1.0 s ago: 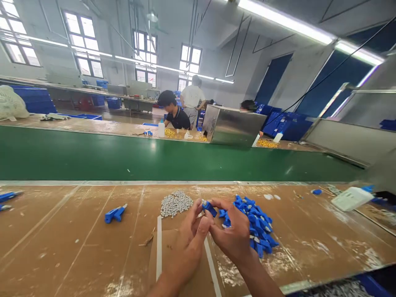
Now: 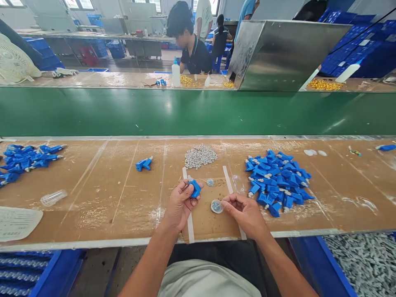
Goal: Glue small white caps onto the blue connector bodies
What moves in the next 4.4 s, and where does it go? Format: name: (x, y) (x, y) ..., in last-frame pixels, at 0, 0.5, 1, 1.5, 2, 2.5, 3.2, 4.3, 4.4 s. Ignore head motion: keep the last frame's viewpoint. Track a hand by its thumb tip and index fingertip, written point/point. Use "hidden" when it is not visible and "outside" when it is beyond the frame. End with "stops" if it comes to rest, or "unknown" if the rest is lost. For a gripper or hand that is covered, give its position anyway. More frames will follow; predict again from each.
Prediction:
blue connector body with white tip: (195, 188) (193, 189) (197, 196) (213, 202) (217, 206) (217, 207) (214, 207) (184, 197) (183, 190)
thin wooden glue stick: (224, 201) (221, 203) (223, 202) (232, 196) (226, 195) (225, 196) (224, 199) hidden hidden
left hand: (194, 186)/(195, 183) (193, 187)/(193, 185) (196, 192)/(200, 191) (210, 197)/(217, 199) (215, 200)/(222, 204) (214, 200)/(221, 205) (212, 201)/(219, 206) (184, 191)/(188, 191) (182, 186)/(187, 187)
right hand: (222, 202)/(222, 205) (220, 203)/(220, 206) (224, 202)/(224, 207) (242, 193)/(240, 193) (233, 197)/(232, 196) (231, 198)/(230, 197) (235, 198)/(234, 198) (214, 162)/(211, 165) (212, 161)/(210, 164)

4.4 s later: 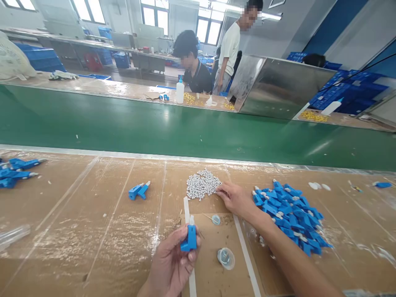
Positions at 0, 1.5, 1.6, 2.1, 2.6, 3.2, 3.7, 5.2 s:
blue connector body with white tip: (190, 237) (215, 244) (217, 245) (227, 245) (228, 248) (230, 247) (235, 255) (141, 193)
small white cap: (217, 191) (252, 223) (253, 226) (238, 238) (233, 238) hidden hidden hidden
left hand: (189, 230)/(195, 232) (214, 233)/(220, 234) (217, 234)/(221, 236) (225, 237)/(228, 236) (226, 238)/(229, 236) (230, 241)/(234, 241) (236, 248)/(239, 249) unknown
right hand: (220, 191)/(217, 195) (254, 227)/(247, 216) (256, 228)/(250, 216) (244, 241)/(239, 238) (236, 241)/(233, 243) (238, 240)/(230, 225) (242, 248)/(233, 231) (264, 178)/(265, 178)

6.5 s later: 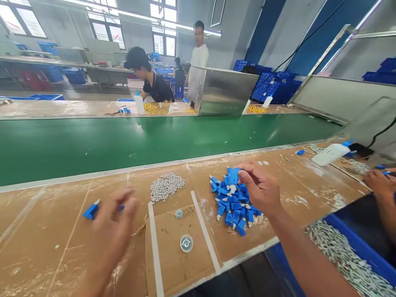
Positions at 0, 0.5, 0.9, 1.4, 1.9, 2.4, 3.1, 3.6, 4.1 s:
blue connector body with white tip: (233, 177) (185, 210) (148, 233) (150, 238) (151, 240) (168, 246) (182, 255) (182, 256) (178, 256)
thin wooden glue stick: hidden hidden (193, 238) (191, 240) (189, 245) (195, 238) (185, 241) (185, 243) (193, 239)
right hand: (239, 171)/(232, 170) (197, 213)/(193, 210) (189, 238)/(190, 238) (188, 241)/(189, 241) (190, 244)/(185, 246) (200, 233)/(199, 235) (195, 237)/(190, 238) (194, 240)/(189, 242) (199, 235)/(195, 236)

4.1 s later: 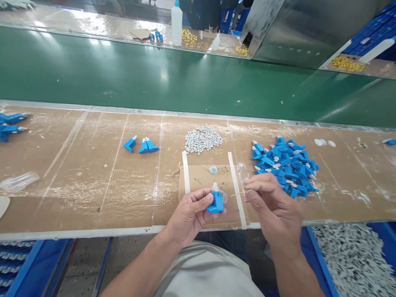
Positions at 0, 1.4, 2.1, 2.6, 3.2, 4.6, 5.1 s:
blue connector body with white tip: (216, 202) (195, 197) (210, 196) (206, 195) (213, 199) hidden hidden
left hand: (213, 195)/(221, 196) (188, 189)/(195, 187) (206, 191)/(211, 185) (206, 191)/(208, 183) (215, 197)/(222, 188) (148, 155)/(133, 149) (143, 155)/(131, 147)
right hand: (246, 191)/(243, 191) (228, 181)/(226, 176) (219, 192)/(218, 192) (214, 191)/(213, 192) (221, 195)/(214, 182) unknown

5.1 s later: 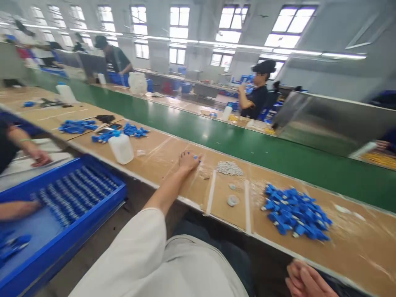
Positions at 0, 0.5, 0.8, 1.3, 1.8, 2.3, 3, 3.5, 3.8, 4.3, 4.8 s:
blue connector body with white tip: hidden hidden (265, 180) (268, 170) (221, 167) (212, 170) (213, 175) (214, 174) (214, 175) (228, 183) (231, 182)
thin wooden glue stick: hidden hidden hidden hidden hidden (236, 180) (233, 190) (231, 189) (231, 190) (244, 181) (238, 176)

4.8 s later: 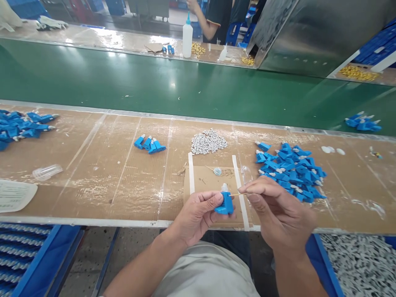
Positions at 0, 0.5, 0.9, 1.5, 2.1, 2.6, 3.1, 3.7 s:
blue connector body with white tip: (225, 203) (224, 203) (223, 203) (196, 193) (192, 192) (191, 186) (221, 186) (225, 193)
thin wooden glue stick: (237, 194) (233, 195) (233, 196) (234, 172) hidden hidden hidden hidden
small white cap: hidden hidden hidden hidden (190, 154) (201, 159) (232, 176) (234, 184)
left hand: (223, 195)/(230, 206) (222, 196)/(229, 203) (223, 195)/(229, 203) (193, 187)/(199, 186) (189, 186)/(194, 184) (188, 180)/(195, 180) (219, 176)/(225, 188) (226, 184)/(228, 190)
right hand: (250, 193)/(246, 193) (245, 196)/(241, 196) (242, 198)/(238, 198) (235, 176)/(231, 169) (192, 155)/(192, 159) (199, 155)/(200, 160) (236, 174)/(233, 181) (244, 189)/(235, 188)

